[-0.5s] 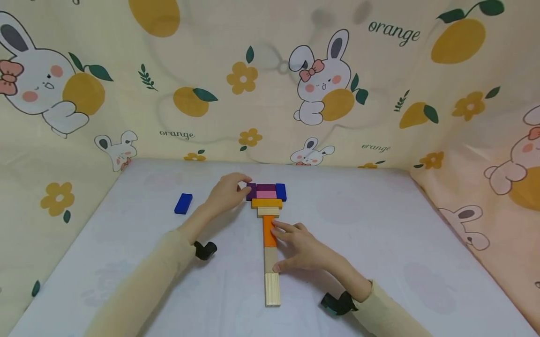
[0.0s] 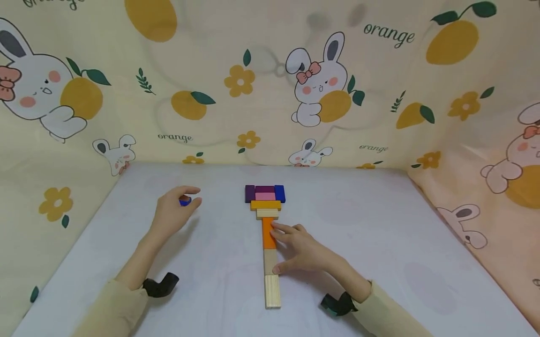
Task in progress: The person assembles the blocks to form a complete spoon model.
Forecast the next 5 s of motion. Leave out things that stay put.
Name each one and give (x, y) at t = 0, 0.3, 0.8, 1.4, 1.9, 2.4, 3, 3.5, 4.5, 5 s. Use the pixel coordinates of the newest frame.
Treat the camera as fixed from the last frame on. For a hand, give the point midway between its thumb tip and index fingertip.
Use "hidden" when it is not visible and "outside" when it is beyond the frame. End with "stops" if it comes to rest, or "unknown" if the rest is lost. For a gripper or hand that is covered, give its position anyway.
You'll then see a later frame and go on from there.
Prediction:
blue wooden block: (184, 202) (184, 202) (183, 206) (182, 205) (182, 205) (181, 205) (180, 204) (180, 202) (200, 193) (234, 186)
left hand: (206, 195) (184, 208) (184, 209) (184, 208) (182, 209) (182, 210) (180, 207) (179, 205) (200, 197) (235, 188)

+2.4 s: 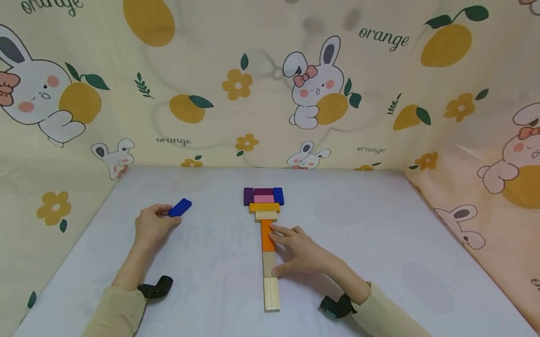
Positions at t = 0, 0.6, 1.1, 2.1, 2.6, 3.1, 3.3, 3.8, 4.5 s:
blue wooden block: (180, 208) (179, 207) (178, 205) (198, 196) (232, 188) (255, 183) (259, 181) stops
left hand: (180, 213) (179, 210) (178, 208) (199, 200) (233, 191) (256, 183) (260, 182) stops

